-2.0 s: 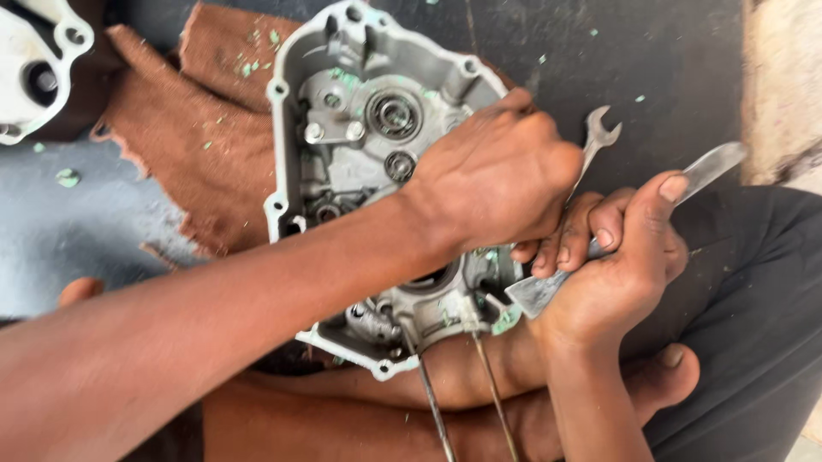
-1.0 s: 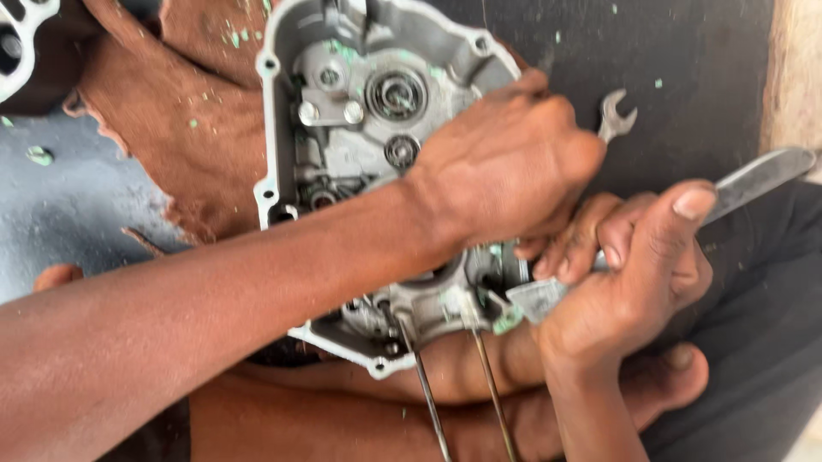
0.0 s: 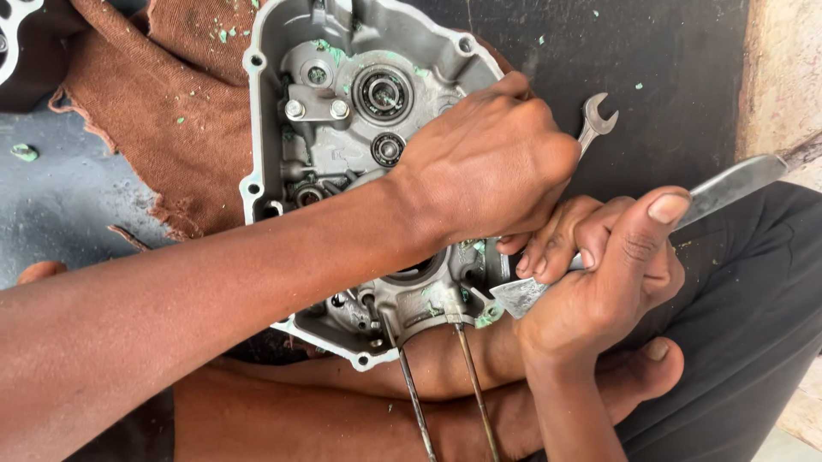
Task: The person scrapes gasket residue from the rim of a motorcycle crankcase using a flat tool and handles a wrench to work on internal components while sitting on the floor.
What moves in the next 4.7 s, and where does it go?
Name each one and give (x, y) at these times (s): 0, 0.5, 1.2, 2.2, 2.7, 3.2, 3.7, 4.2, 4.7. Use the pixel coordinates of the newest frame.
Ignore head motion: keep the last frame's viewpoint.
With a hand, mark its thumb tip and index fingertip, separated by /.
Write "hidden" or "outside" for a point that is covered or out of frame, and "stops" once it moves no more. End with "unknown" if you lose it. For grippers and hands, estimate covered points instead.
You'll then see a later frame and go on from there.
flat metal scraper: (638, 232) (617, 252) (621, 241) (610, 225) (600, 247) (590, 236) (588, 242) (569, 254) (643, 272)
left hand: (523, 200)/(504, 204) (544, 206)/(535, 189) (523, 208)/(520, 187) (519, 188)/(501, 194) (519, 191)/(503, 187) (518, 178)/(506, 179) (518, 180)/(507, 176) (523, 212)/(515, 217) (559, 185)/(547, 187)
right hand: (690, 210)/(584, 277) (676, 245)/(578, 293) (682, 230)/(574, 283) (662, 206)/(569, 267) (645, 216)/(551, 263) (643, 201)/(553, 262) (633, 221)/(538, 271) (623, 226)/(554, 273) (700, 256)/(581, 285)

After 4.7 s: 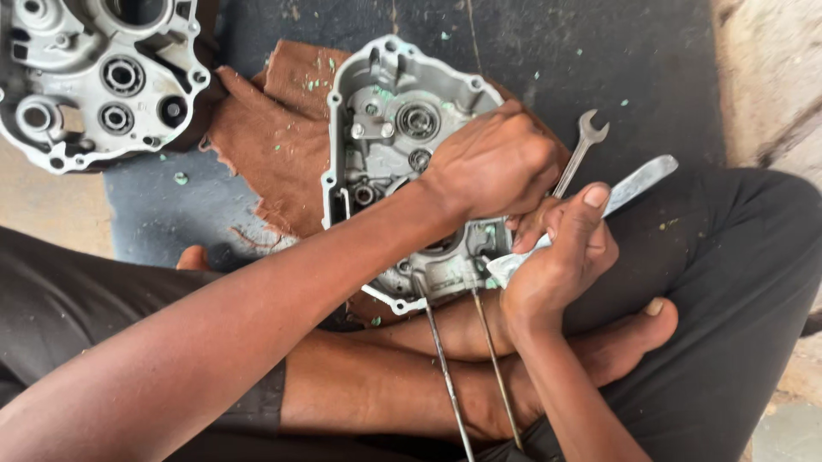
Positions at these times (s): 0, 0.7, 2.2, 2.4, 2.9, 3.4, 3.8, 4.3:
flat metal scraper: (582, 217) (587, 224) outside outside outside outside (612, 208) (606, 199)
left hand: (535, 178)/(528, 181) (565, 190)/(557, 189) (365, 60)/(347, 61) (359, 69)/(344, 73) (367, 73)/(353, 74) (394, 80)/(374, 78) (486, 159)/(465, 86) (488, 205)/(465, 142)
right hand: (606, 195)/(549, 238) (625, 189)/(576, 238) outside outside outside/(786, 274) (800, 187)/(678, 183) (693, 161)/(605, 194) (683, 167)/(595, 211)

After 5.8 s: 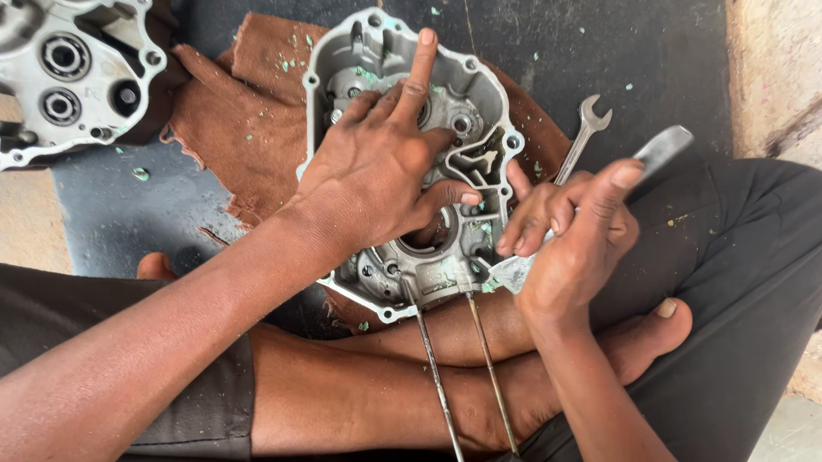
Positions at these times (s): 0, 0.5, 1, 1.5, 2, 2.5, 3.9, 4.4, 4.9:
flat metal scraper: (591, 208) (583, 210) (592, 207) (588, 214) (589, 204) (607, 211) (592, 200) (577, 210) (617, 200)
left hand: (468, 194)/(436, 141) (465, 192)/(449, 136) (466, 196)/(445, 149) (463, 193)/(447, 144) (464, 193)/(435, 154) (464, 192)/(445, 132) (464, 186)/(456, 119) (463, 195)/(457, 131) (472, 192)/(459, 124)
right hand: (653, 182)/(569, 237) (623, 186)/(556, 242) (637, 161)/(571, 232) (633, 191)/(562, 251) (636, 166)/(580, 236) (633, 188)/(570, 253) (612, 168)/(551, 237) (625, 162)/(570, 214) (658, 167)/(587, 225)

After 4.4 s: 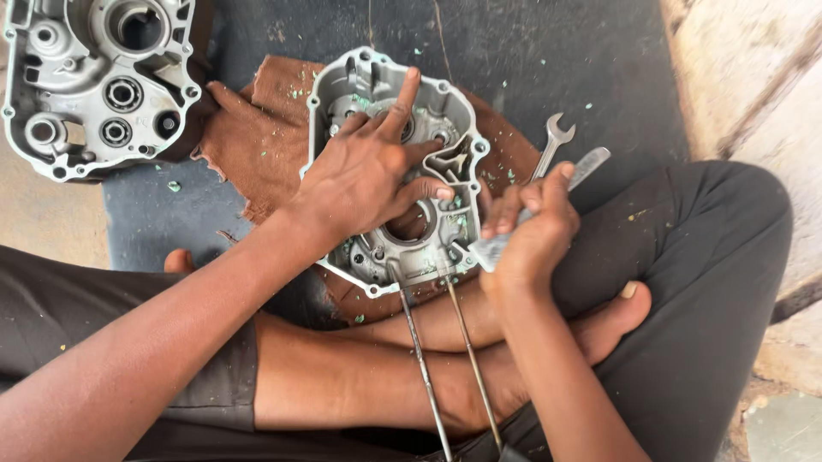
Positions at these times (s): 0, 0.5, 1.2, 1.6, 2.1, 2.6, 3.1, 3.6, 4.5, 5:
flat metal scraper: (541, 205) (566, 191) (558, 184) (563, 184) (556, 180) (555, 185) (550, 182) (542, 186) (560, 192) (552, 197)
right hand: (578, 164)/(536, 209) (592, 162)/(545, 215) (594, 155)/(549, 208) (589, 156)/(544, 213) (585, 152)/(540, 212) (589, 155)/(542, 220) (574, 150)/(538, 220) (568, 150)/(535, 210) (587, 165)/(544, 223) (575, 173)/(534, 233)

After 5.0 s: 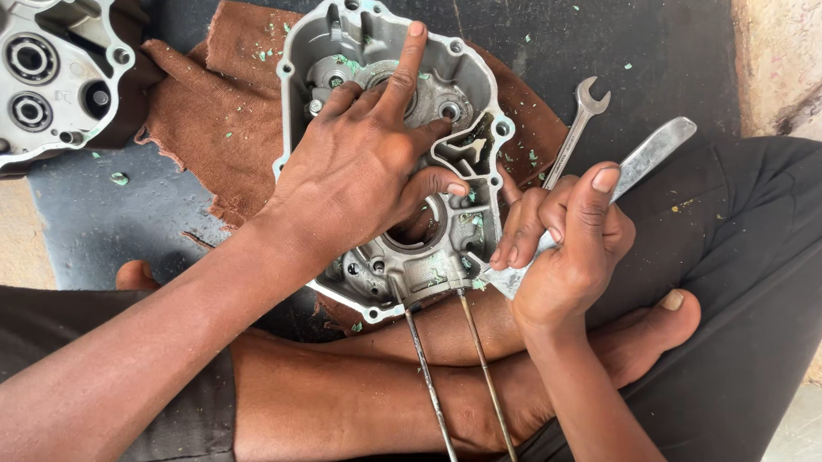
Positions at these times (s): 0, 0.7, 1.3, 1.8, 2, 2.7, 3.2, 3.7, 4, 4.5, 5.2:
flat metal scraper: (590, 204) (577, 219) (604, 218) (581, 212) (593, 203) (594, 213) (586, 202) stops
right hand: (624, 176)/(564, 245) (625, 181)/(563, 238) (632, 193)/(559, 263) (624, 181)/(559, 244) (635, 167)/(571, 240) (642, 178)/(573, 239) (633, 165)/(572, 228) (617, 169)/(558, 235) (607, 173)/(544, 235) (606, 170)/(537, 231) (605, 170)/(537, 238)

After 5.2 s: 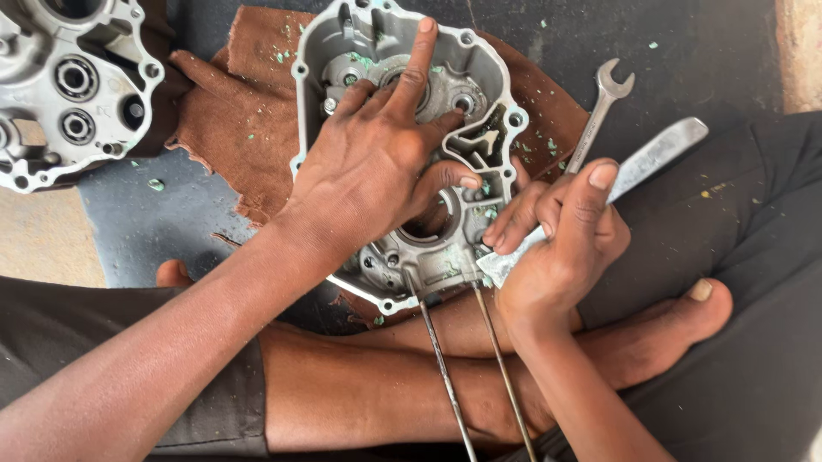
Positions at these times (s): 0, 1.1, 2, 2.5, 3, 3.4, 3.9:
flat metal scraper: (592, 199) (587, 204) (586, 207) (565, 204) (594, 196) (578, 196) (591, 190)
right hand: (609, 167)/(546, 238) (596, 180)/(543, 254) (601, 180)/(540, 250) (594, 175)/(530, 228) (623, 163)/(555, 226) (616, 160)/(554, 217) (610, 157)/(551, 221)

